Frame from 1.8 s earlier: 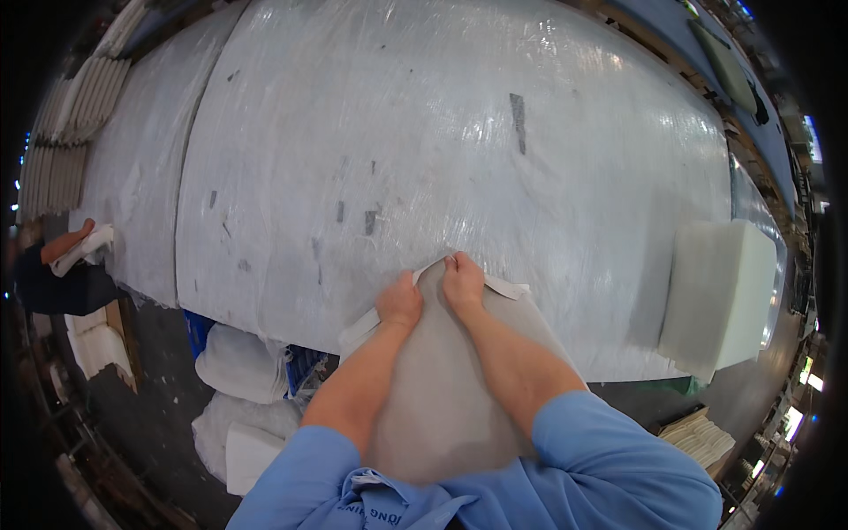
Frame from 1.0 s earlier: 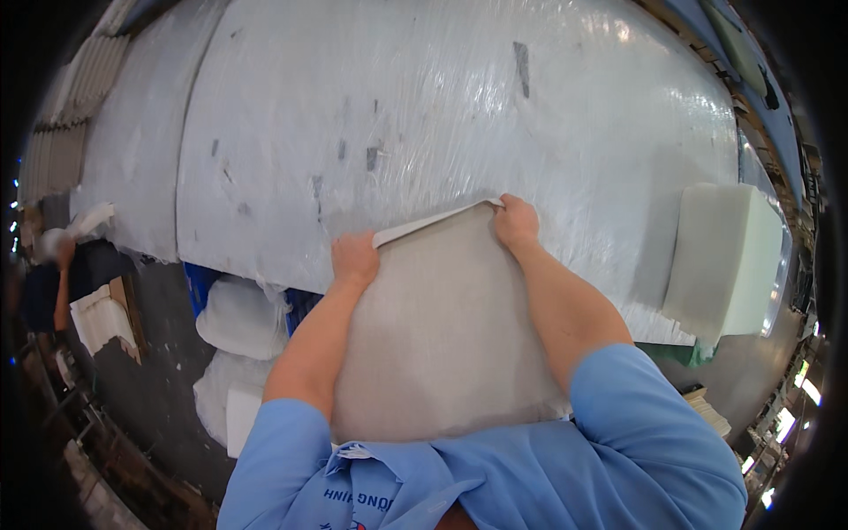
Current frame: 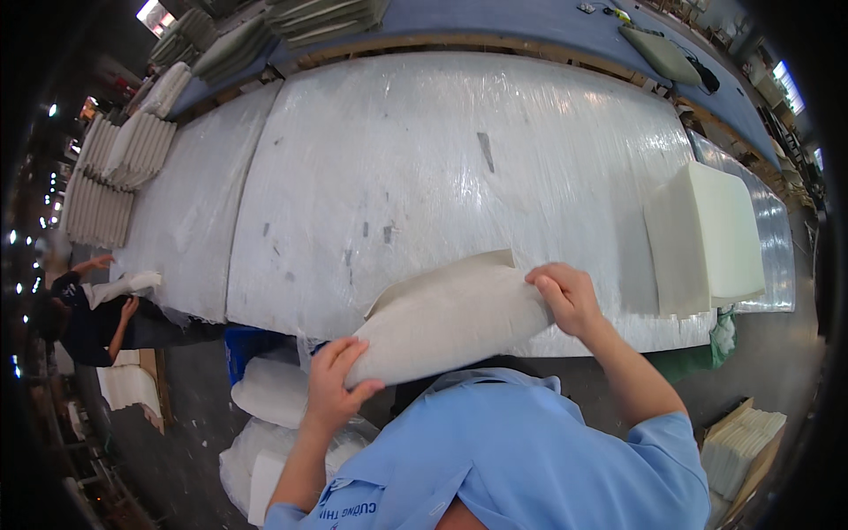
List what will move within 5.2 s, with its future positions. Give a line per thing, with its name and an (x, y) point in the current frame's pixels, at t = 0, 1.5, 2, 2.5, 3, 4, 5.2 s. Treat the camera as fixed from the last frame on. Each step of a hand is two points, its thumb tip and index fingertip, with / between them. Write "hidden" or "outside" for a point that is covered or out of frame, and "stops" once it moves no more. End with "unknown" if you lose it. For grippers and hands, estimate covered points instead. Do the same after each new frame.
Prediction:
beige fabric-covered seat cushion: (450, 318) (461, 345) (469, 364) (449, 301) (432, 295) (437, 303) (449, 307)
left hand: (385, 386)/(366, 347) (389, 357)/(376, 359) (388, 319)/(371, 340) (330, 345)/(341, 325) (431, 322)/(413, 290) (307, 325)/(338, 312) (511, 328)/(502, 278)
right hand: (536, 282)/(533, 281) (525, 314)/(550, 310) (507, 276)/(527, 296) (564, 253)/(539, 260) (452, 317)/(448, 288) (559, 236)/(532, 250) (552, 265)/(531, 275)

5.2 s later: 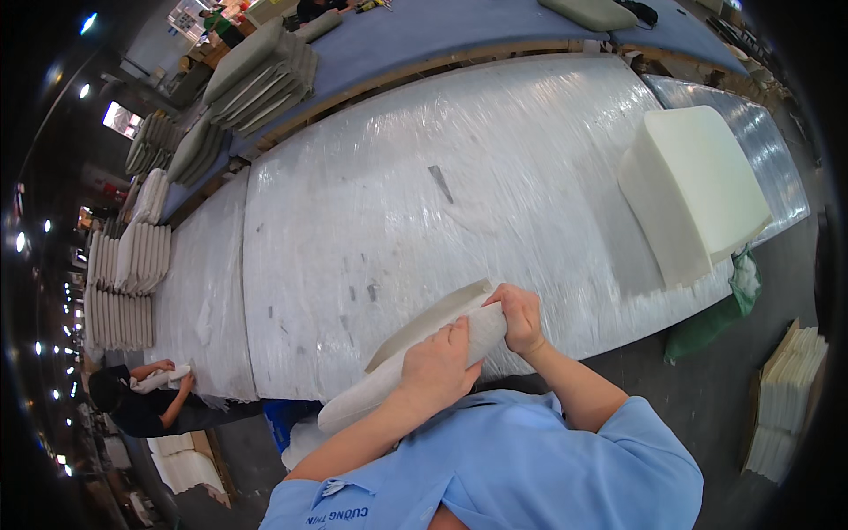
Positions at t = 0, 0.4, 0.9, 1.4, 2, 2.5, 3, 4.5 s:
beige fabric-covered seat cushion: (413, 360) (448, 355) (459, 381) (467, 390) (469, 389) (470, 399) (472, 397) (469, 389)
left hand: (480, 365)/(459, 320) (475, 345)/(465, 340) (470, 349)/(460, 342) (468, 340)/(457, 332) (454, 324)/(430, 306) (446, 314)/(442, 316) (444, 314)/(442, 317) (423, 334)/(413, 336)
right hand: (504, 294)/(490, 307) (524, 302)/(499, 331) (495, 319)/(490, 332) (474, 310)/(471, 304) (463, 293)/(466, 294) (452, 301)/(458, 306) (447, 296)/(453, 302) (456, 283)/(465, 287)

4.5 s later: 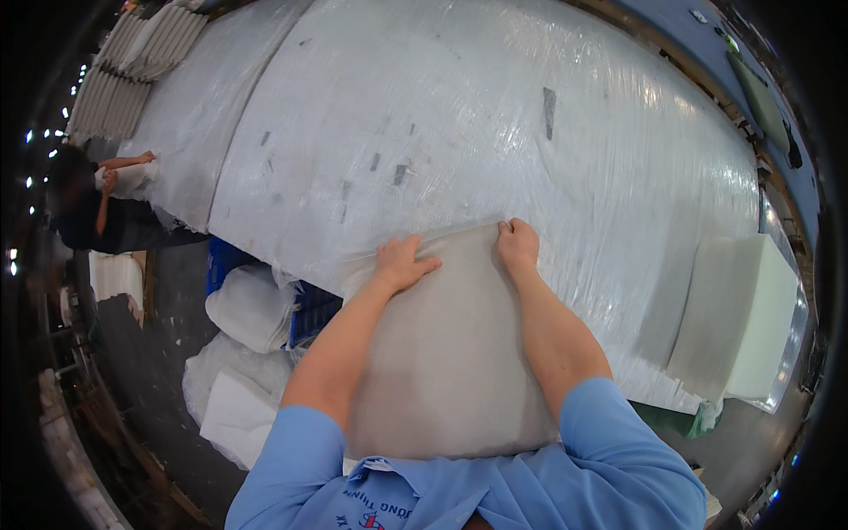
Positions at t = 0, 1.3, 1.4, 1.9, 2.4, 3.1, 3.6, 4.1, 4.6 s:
beige fabric-covered seat cushion: (448, 344) (447, 342) (447, 344) (448, 333) (457, 339) (455, 354) (445, 336) (435, 337) (413, 311)
left hand: (433, 255)/(418, 250) (403, 255)/(393, 256) (402, 252)/(391, 254) (399, 240)/(392, 244) (403, 241)/(396, 248) (372, 374)/(383, 342) (367, 295)/(371, 278) (270, 330)/(298, 312) (403, 334)/(396, 285)
right hand: (500, 222)/(505, 232) (478, 238)/(491, 242) (480, 236)/(492, 242) (480, 224)/(491, 234) (499, 226)/(506, 233) (532, 371)/(521, 353) (498, 281)/(491, 267) (609, 324)/(565, 316) (457, 266)/(477, 256)

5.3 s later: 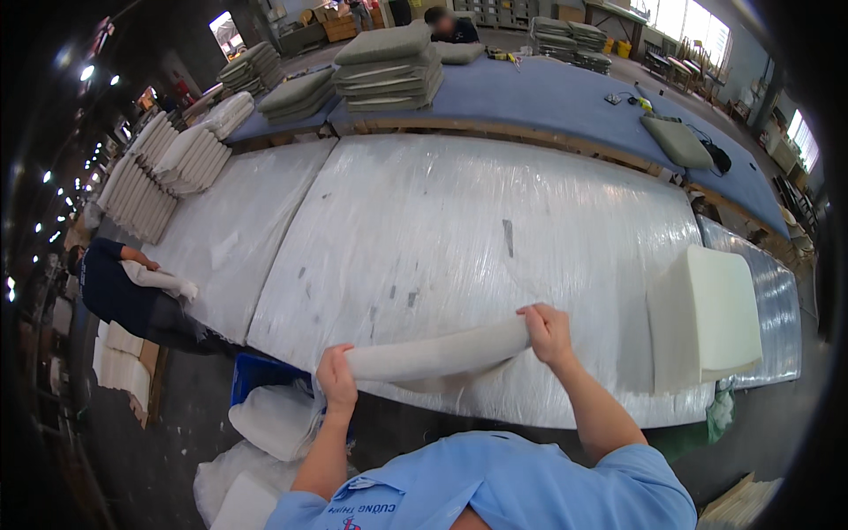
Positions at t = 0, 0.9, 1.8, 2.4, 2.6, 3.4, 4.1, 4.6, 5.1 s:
beige fabric-covered seat cushion: (440, 358) (486, 327) (507, 320) (506, 330) (498, 334) (509, 339) (450, 336) (437, 324) (452, 327)
left hand: (341, 349)/(353, 346) (426, 275)/(447, 285) (473, 217)/(475, 202) (470, 213)/(495, 219) (458, 226)/(478, 229) (490, 219)/(497, 230) (416, 214)/(427, 228) (410, 226)/(426, 227) (411, 227)/(415, 218)
right hand: (532, 305)/(524, 311) (552, 349)/(535, 345) (539, 358)/(531, 320) (506, 207)/(497, 211) (497, 208)/(487, 221) (501, 216)/(500, 224) (436, 210)/(436, 217) (427, 214)/(423, 220) (426, 214)/(428, 227)

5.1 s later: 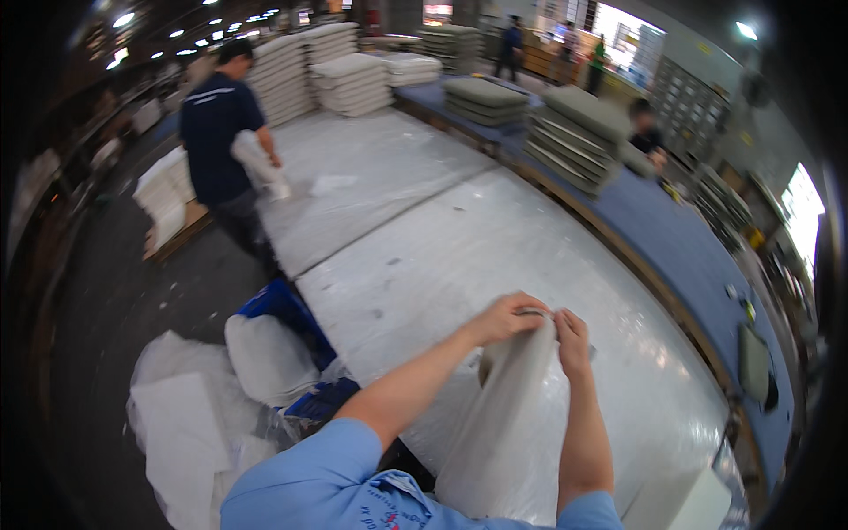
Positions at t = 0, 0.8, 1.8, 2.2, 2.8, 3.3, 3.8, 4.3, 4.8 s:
beige fabric-covered seat cushion: (506, 424) (504, 424) (529, 413) (517, 408) (508, 393) (510, 392) (515, 394) (514, 402) (519, 396)
left hand: (539, 319)/(546, 311) (540, 298)/(538, 309) (570, 304)/(565, 322) (555, 300)/(557, 316) (535, 289)/(536, 308) (538, 289)/(540, 308) (544, 290)/(543, 309) (537, 298)/(540, 306) (548, 302)/(556, 291)
right hand: (554, 312)/(547, 323) (564, 306)/(553, 321) (575, 275)/(579, 300) (555, 274)/(560, 299) (542, 266)/(546, 292) (544, 266)/(548, 292) (549, 267)/(553, 293) (561, 269)/(561, 295) (563, 318)/(562, 306)

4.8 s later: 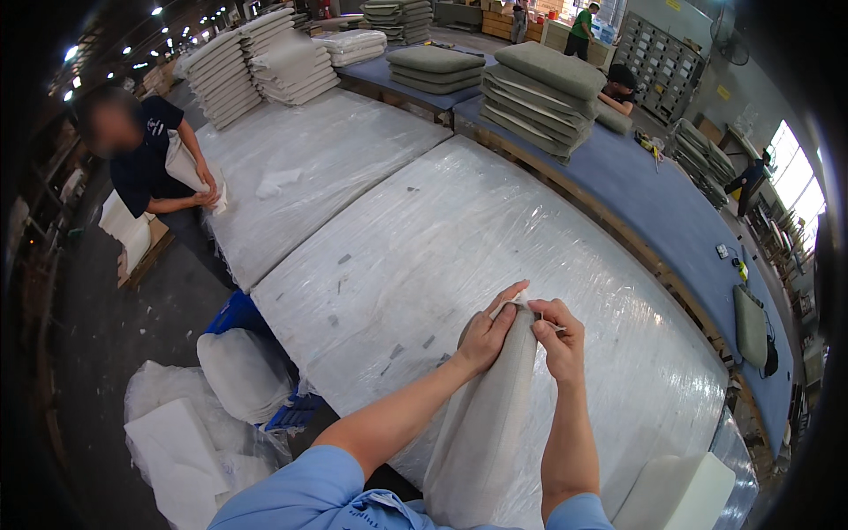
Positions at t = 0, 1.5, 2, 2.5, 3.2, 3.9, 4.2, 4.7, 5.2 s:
left hand: (512, 304)/(523, 287) (511, 309)/(515, 296) (518, 311)/(523, 295) (508, 304)/(513, 295) (508, 293)/(507, 305) (523, 300)/(530, 280) (525, 296)/(526, 306) (523, 289)/(524, 304) (510, 304)/(521, 275)
right hand: (532, 322)/(532, 306) (546, 302)/(527, 305) (544, 302)/(530, 309) (529, 298)/(518, 307) (532, 292)/(523, 312) (551, 291)/(548, 291) (545, 267)/(546, 292) (525, 251)/(542, 279) (537, 300)/(528, 294)

